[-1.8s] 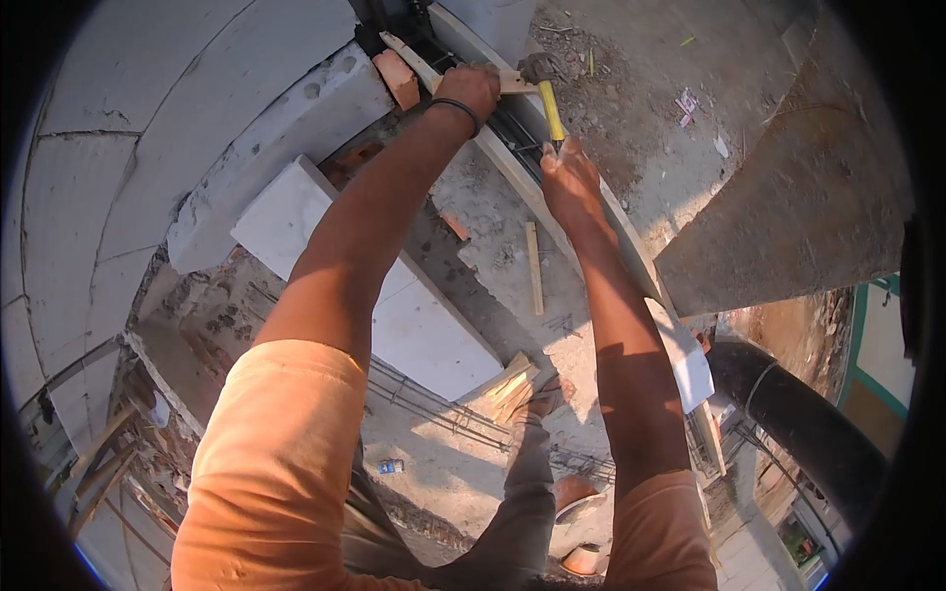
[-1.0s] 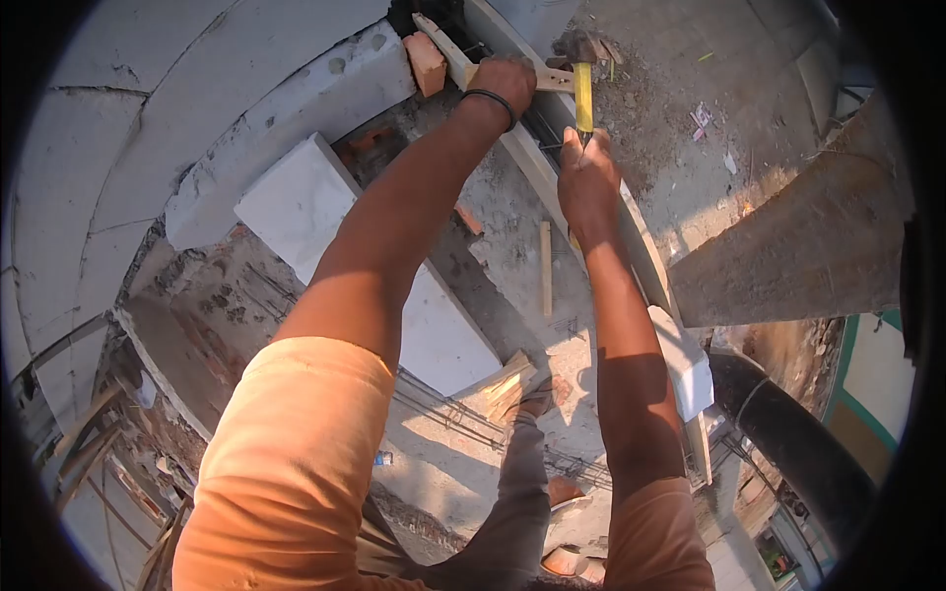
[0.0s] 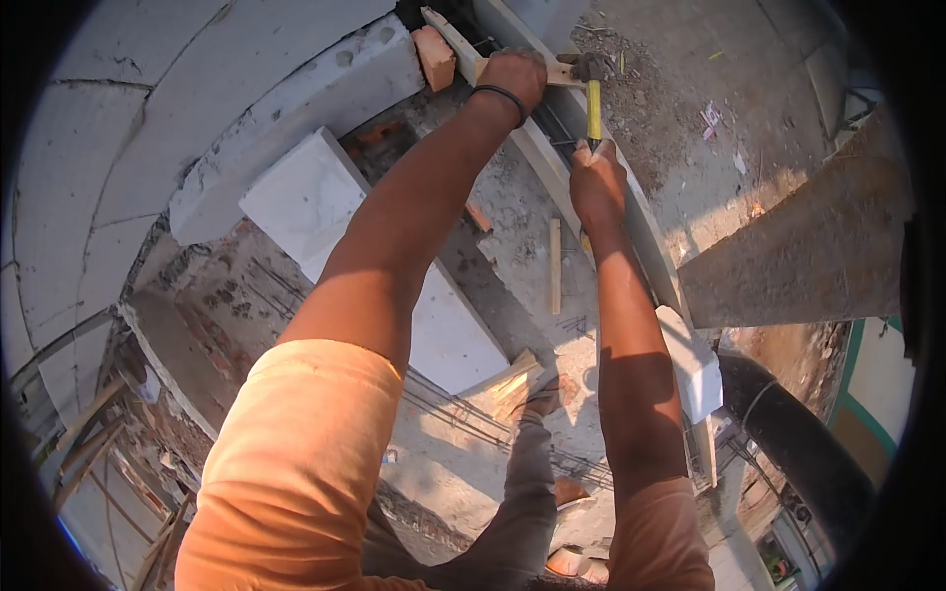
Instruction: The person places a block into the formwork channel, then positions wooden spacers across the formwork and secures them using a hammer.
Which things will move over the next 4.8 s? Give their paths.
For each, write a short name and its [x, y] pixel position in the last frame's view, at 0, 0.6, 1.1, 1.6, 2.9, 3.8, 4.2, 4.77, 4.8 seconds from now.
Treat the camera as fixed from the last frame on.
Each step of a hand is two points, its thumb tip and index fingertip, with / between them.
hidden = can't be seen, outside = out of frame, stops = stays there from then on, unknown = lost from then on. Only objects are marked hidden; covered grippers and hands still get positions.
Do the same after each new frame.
yellow-handled claw hammer: [594, 111] [523, 487] [533, 531] [599, 492] [582, 581] [586, 590] [588, 588] [591, 585] [591, 581]
left hand: [533, 81]/[530, 68] [381, 346]/[364, 309] [391, 404]/[389, 368] [641, 361]/[665, 325] [314, 547]/[311, 540] [404, 578]/[408, 570] [437, 565]/[439, 558] [580, 461]/[569, 453] [584, 449]/[573, 442]
right hand: [583, 144]/[597, 153] [499, 501]/[498, 504] [521, 525]/[515, 525] [584, 504]/[579, 506] [566, 585]/[563, 587] [575, 590]/outside outside outside outside

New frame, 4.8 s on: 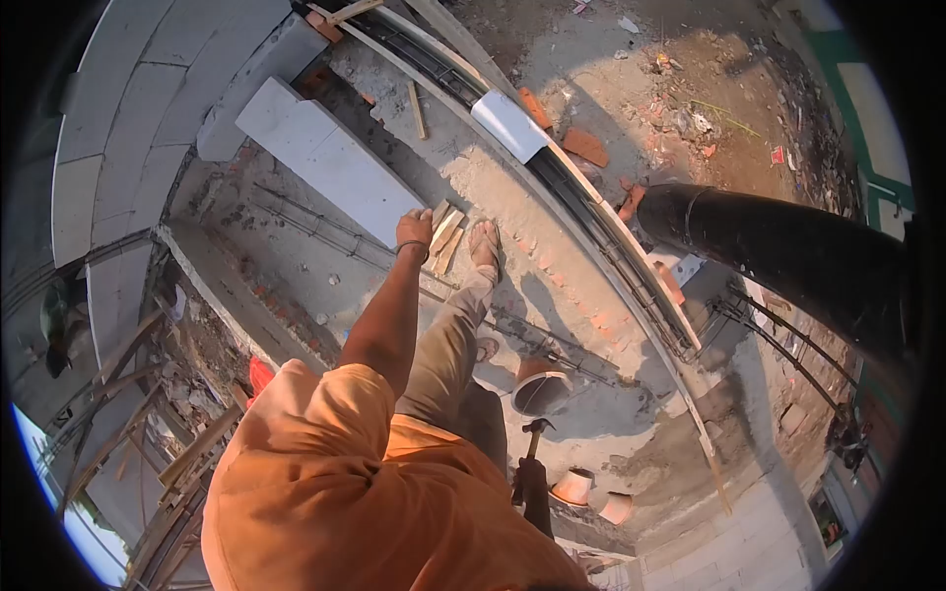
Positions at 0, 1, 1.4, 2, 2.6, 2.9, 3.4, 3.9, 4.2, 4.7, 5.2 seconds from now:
yellow-handled claw hammer: [532, 445] [543, 409] [572, 422] [599, 510] [580, 515] [546, 520] [546, 529] [534, 510] [569, 467] [575, 447] [581, 423]
wooden spacer strip: hidden [394, 210] [487, 347] [559, 477] [549, 493] [525, 516] [527, 527] [507, 510] [462, 469] [399, 431] [529, 381]
left hand: [432, 210]/[430, 213] [409, 231]/[402, 238] [488, 370]/[479, 368] [548, 495]/[548, 479] [535, 503]/[540, 471] [514, 505]/[521, 498] [528, 518]/[533, 521] [504, 500]/[505, 493] [444, 448]/[439, 442] [390, 419]/[387, 408] [539, 363]/[534, 356]
right hand: [522, 461]/[520, 467] [529, 430]/[532, 437] [561, 441]/[563, 441] [576, 509]/[573, 486] [548, 521]/[559, 499] [530, 534]/[538, 514] [530, 540]/[536, 521] [515, 521]/[523, 501] [554, 476]/[556, 469] [535, 471]/[534, 470] [563, 434]/[561, 433]

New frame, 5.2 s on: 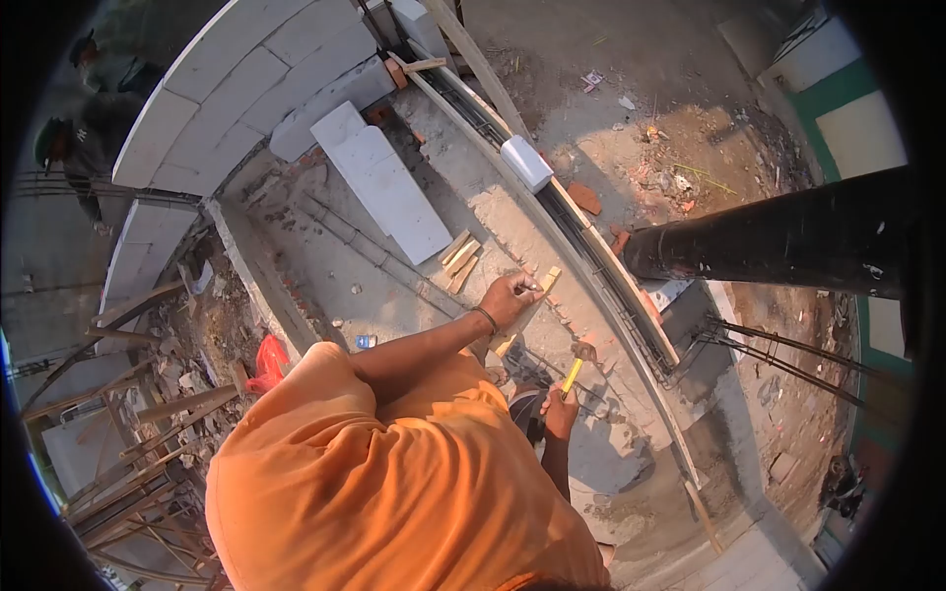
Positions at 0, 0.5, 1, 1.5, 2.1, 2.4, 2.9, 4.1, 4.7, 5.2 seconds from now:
yellow-handled claw hammer: [571, 377] [592, 309] [582, 339] [590, 398] [595, 415] [596, 391] [593, 303] [546, 389] [518, 342] [519, 379]
wooden spacer strip: [529, 310] [548, 318] [548, 354] [560, 412] [564, 417] [566, 366] [564, 289] [511, 226] [553, 200] [570, 201]
left hand: [538, 294]/[534, 291] [559, 308]/[556, 303] [554, 336]/[551, 332] [560, 420]/[562, 410] outside [584, 435]/[581, 429] [555, 296]/[555, 292] [504, 239]/[500, 225] [538, 210]/[540, 200] [553, 212]/[555, 200]
right hand: [555, 386]/[553, 388] [569, 310]/[570, 312] [563, 343]/[561, 343] [562, 407]/[570, 399] [572, 419]/[576, 411] [567, 399]/[569, 395] [576, 305]/[576, 306] [533, 394]/[533, 397] [507, 341]/[505, 347] [498, 387]/[505, 393]

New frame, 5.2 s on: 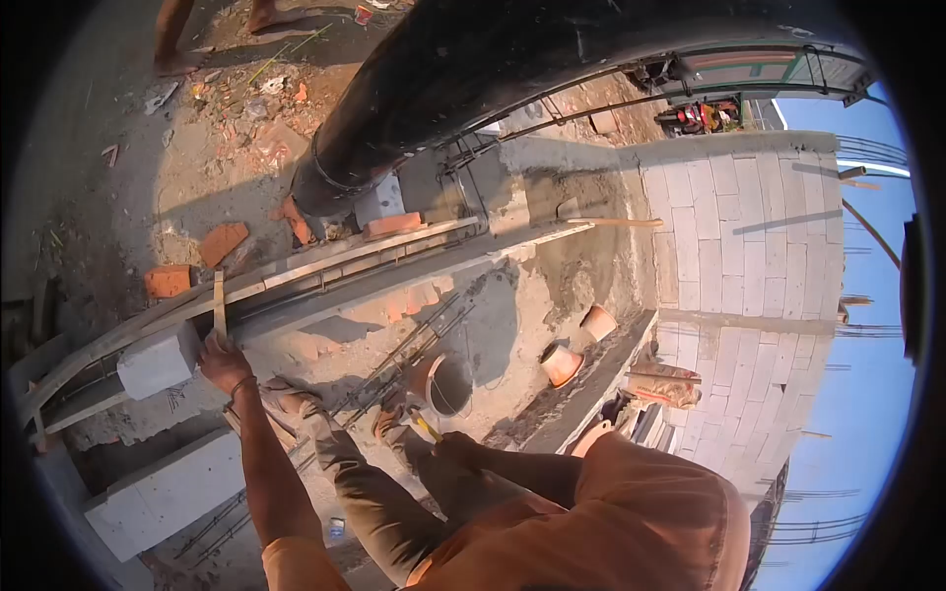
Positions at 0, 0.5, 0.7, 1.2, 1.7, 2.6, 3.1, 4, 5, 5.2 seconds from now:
yellow-handled claw hammer: [427, 430] [426, 442] [432, 435] [433, 437] [439, 435] [448, 426] [366, 440] [267, 378] [129, 415] [135, 406]
wooden spacer strip: [220, 310] [217, 308] [219, 318] [220, 316] [220, 324] [158, 442] [223, 433] [223, 347] stops
left hand: [228, 339]/[214, 330] [229, 339]/[206, 332] [231, 348]/[207, 345] [224, 358]/[212, 354] [231, 367]/[206, 368] [184, 476]/[175, 482] [232, 481]/[217, 475] [178, 410]/[146, 405] [113, 398]/[130, 408] [121, 387]/[138, 399]
right hand: [434, 459]/[441, 450] [425, 460]/[432, 462] [434, 464]/[443, 460] [437, 457]/[439, 457] [444, 455]/[447, 457] [462, 440]/[464, 443] [375, 462]/[379, 460] [271, 412]/[274, 404] [174, 388]/[137, 339] [160, 394]/[123, 348]

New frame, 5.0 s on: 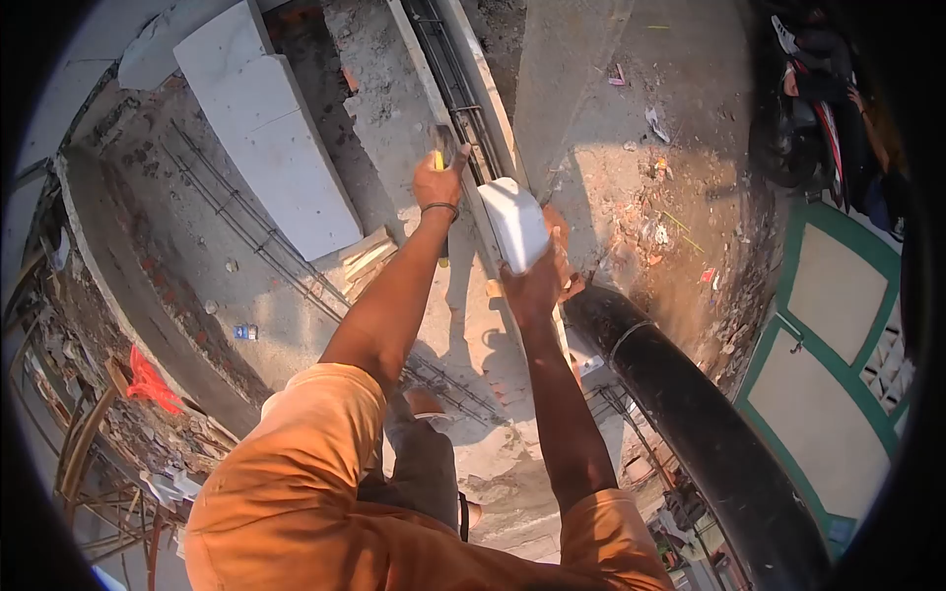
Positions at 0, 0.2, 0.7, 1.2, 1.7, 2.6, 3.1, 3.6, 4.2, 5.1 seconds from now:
yellow-handled claw hammer: [440, 165] [441, 166] [444, 170] [446, 168] [445, 168] [470, 298] [469, 275] [470, 268] [445, 277] [527, 338]
wooden spacer strip: [500, 288] [500, 288] [500, 288] [500, 288] [500, 288] [530, 285] [523, 266] [525, 256] stops
small white concrete block: [516, 225] [514, 218] [518, 213] [491, 123] [488, 124] [480, 126] stops
left hand: [466, 148]/[446, 166] [468, 154]/[450, 173] [459, 155]/[457, 171] [451, 165]/[450, 162] [449, 164]/[447, 163] [496, 293]/[485, 291] [493, 271]/[482, 268] [493, 264]/[484, 262] [461, 271]/[460, 272] [492, 271]/[494, 254]
right hand: [504, 267]/[557, 232] [503, 255]/[553, 213] [504, 250]/[559, 213] [469, 163]/[534, 120] [474, 144]/[513, 102] [570, 289]/[595, 286] [570, 268]/[569, 260] [566, 254]/[565, 247] [571, 289]/[575, 282] [508, 365]/[517, 353]

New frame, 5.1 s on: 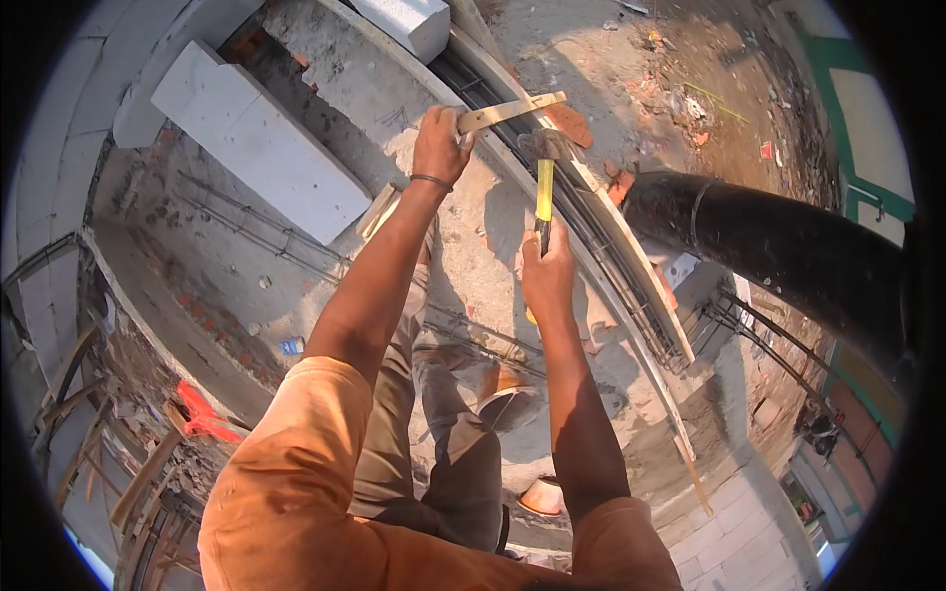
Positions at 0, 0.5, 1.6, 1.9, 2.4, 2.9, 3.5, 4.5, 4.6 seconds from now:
yellow-handled claw hammer: [544, 192] [578, 186] [595, 146] [588, 141] [578, 137] [570, 136] [544, 189] [530, 141] [557, 157]
left hand: [473, 137]/[461, 111] [529, 165]/[536, 131] [524, 151]/[509, 110] [526, 151]/[509, 110] [525, 152]/[509, 110] [525, 149]/[509, 110] [461, 124]/[459, 127] stops
right hand: [531, 236]/[543, 221] [551, 216]/[562, 213] [560, 163]/[573, 159] [554, 155]/[565, 159] [547, 156]/[560, 159] [552, 160]/[564, 162] [526, 219]/[530, 224] [508, 171]/[523, 176] [508, 174]/[525, 175]

